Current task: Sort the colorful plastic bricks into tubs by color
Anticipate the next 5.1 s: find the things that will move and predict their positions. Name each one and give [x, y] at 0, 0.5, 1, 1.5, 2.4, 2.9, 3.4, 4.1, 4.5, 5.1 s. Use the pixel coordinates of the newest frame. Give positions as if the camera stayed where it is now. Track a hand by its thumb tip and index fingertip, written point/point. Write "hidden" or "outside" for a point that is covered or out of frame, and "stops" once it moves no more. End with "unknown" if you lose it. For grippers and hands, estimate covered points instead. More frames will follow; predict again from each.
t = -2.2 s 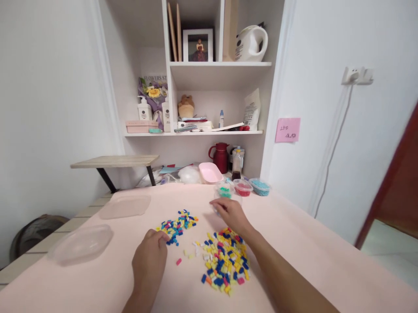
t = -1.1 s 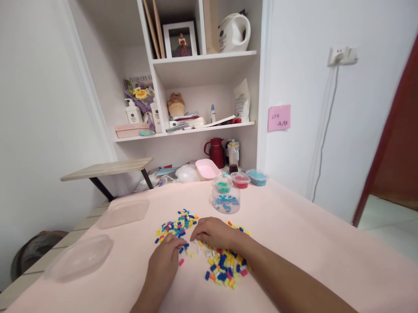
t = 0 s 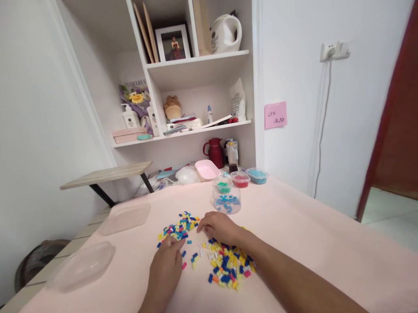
light blue brick: hidden [196, 234] [196, 233] [206, 213] hidden hidden hidden hidden hidden hidden
left hand: [175, 252]/[187, 242] [174, 249]/[183, 238] [185, 249]/[194, 240] [173, 247]/[183, 239] [159, 249]/[172, 237] [165, 257]/[180, 233] [170, 262]/[184, 234] [168, 259]/[181, 237] [169, 256]/[184, 245] [168, 255]/[179, 238]
right hand: [207, 228]/[198, 232] [204, 233]/[195, 235] [200, 233]/[194, 233] [209, 215]/[206, 213] [201, 226]/[191, 222] [198, 229]/[190, 229] [200, 232]/[192, 235] [199, 233]/[191, 239] [200, 235]/[192, 239] [203, 228]/[191, 230]

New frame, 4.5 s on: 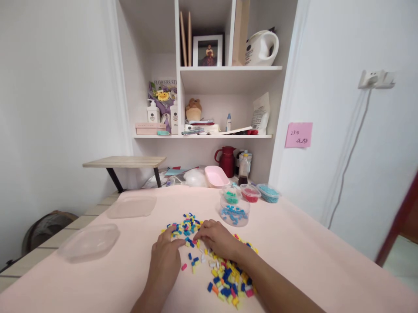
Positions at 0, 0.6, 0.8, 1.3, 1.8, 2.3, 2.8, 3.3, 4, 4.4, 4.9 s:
light blue brick: hidden hidden hidden hidden hidden [204, 233] [208, 236] [236, 196] hidden hidden hidden
left hand: [170, 252]/[185, 244] [169, 251]/[181, 237] [170, 253]/[182, 239] [170, 252]/[183, 239] [171, 258]/[189, 241] [169, 242]/[180, 236] [166, 238]/[178, 237] [166, 235]/[176, 237] [170, 242]/[179, 234] [174, 251]/[186, 241] [174, 255]/[192, 242]
right hand: [203, 239]/[194, 241] [208, 233]/[195, 232] [205, 233]/[195, 231] [208, 230]/[201, 232] [205, 235]/[194, 233] [212, 233]/[204, 231] [214, 237]/[207, 238] [238, 197]/[233, 195] [208, 229]/[200, 229] [204, 235]/[194, 232] [202, 235]/[192, 232]

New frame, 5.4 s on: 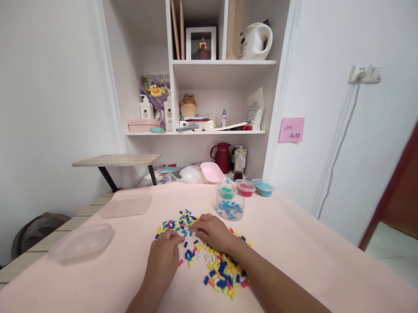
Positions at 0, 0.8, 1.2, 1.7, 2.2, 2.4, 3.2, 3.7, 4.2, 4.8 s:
light blue brick: [191, 233] [213, 200] hidden hidden hidden hidden hidden hidden hidden hidden
left hand: [173, 245]/[186, 242] [172, 242]/[183, 244] [168, 239]/[178, 238] [168, 244]/[179, 237] [170, 246]/[181, 232] [169, 248]/[180, 240] [176, 243]/[189, 237] [164, 237]/[174, 237] [163, 236]/[173, 238] [163, 237]/[172, 240]
right hand: [197, 234]/[189, 231] [217, 201]/[214, 201] [239, 194]/[235, 188] [201, 234]/[192, 235] [199, 237]/[191, 238] [200, 237]/[191, 238] [199, 237]/[190, 239] [187, 279]/[184, 271] [196, 268]/[190, 258] [197, 251]/[187, 246]

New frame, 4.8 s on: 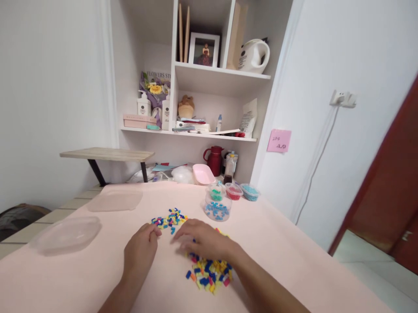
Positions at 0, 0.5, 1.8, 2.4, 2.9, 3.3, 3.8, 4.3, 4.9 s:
large pile of mostly yellow and navy bricks: [210, 269] [221, 244] [214, 257] [221, 254] [217, 250] [218, 250] [211, 250] [209, 244] [204, 243]
left hand: [149, 234]/[159, 237] [150, 230]/[157, 234] [213, 296]/[199, 248] [221, 257]/[207, 229] [197, 227]/[203, 222] [200, 230]/[205, 226] [200, 229]/[206, 221] [173, 218]/[185, 214] [141, 212]/[151, 209]
right hand: [182, 248]/[173, 243] [181, 257]/[183, 255] [211, 235]/[203, 231] [220, 226]/[206, 226] [223, 241]/[215, 221] [230, 297]/[221, 236] [215, 254]/[208, 229] [201, 278]/[187, 262] [205, 256]/[194, 249]

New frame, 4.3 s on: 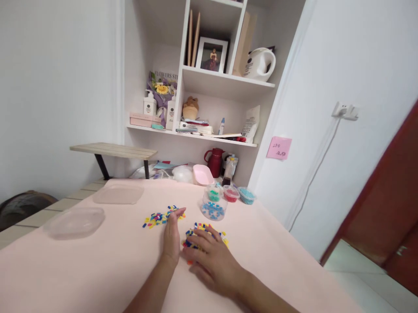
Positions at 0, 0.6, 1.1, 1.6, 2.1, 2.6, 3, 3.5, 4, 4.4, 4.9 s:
large pile of mostly yellow and navy bricks: [204, 240] [200, 239] [216, 244] stops
small pile of multicolored bricks: [161, 217] [167, 217] stops
left hand: [173, 214]/[184, 211] [143, 207]/[152, 204] [150, 231]/[163, 215] [155, 230]/[168, 220] [154, 230]/[169, 222] [157, 228]/[168, 227] [154, 232]/[167, 221] [156, 231]/[170, 223] [157, 229]/[168, 230] [156, 231]/[170, 224] [154, 232]/[168, 222]
right hand: [194, 270]/[183, 254] [199, 251]/[190, 244] [182, 215]/[175, 209] [181, 222]/[173, 216] [183, 223]/[175, 218] [178, 227]/[170, 225] [180, 227]/[173, 222] [179, 227]/[171, 225] [178, 228]/[171, 228] [177, 228]/[169, 224] [179, 224]/[172, 225]

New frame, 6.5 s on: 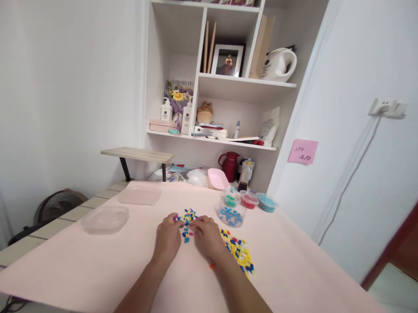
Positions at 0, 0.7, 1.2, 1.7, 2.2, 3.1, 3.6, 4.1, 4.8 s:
light blue brick: hidden hidden hidden [185, 234] [184, 232] [237, 201] hidden hidden hidden
left hand: [174, 230]/[185, 226] [174, 230]/[184, 230] [172, 229]/[182, 224] [175, 229]/[183, 233] [174, 228]/[182, 229] [172, 224]/[181, 227] [166, 223]/[176, 223] [167, 223]/[177, 223] [170, 224]/[178, 225]
right hand: [199, 231]/[189, 226] [192, 233]/[187, 230] [193, 235]/[187, 231] [193, 235]/[187, 234] [191, 235]/[185, 233] [240, 205]/[240, 198] [190, 230]/[181, 226] [195, 228]/[188, 229] [191, 236]/[184, 238]

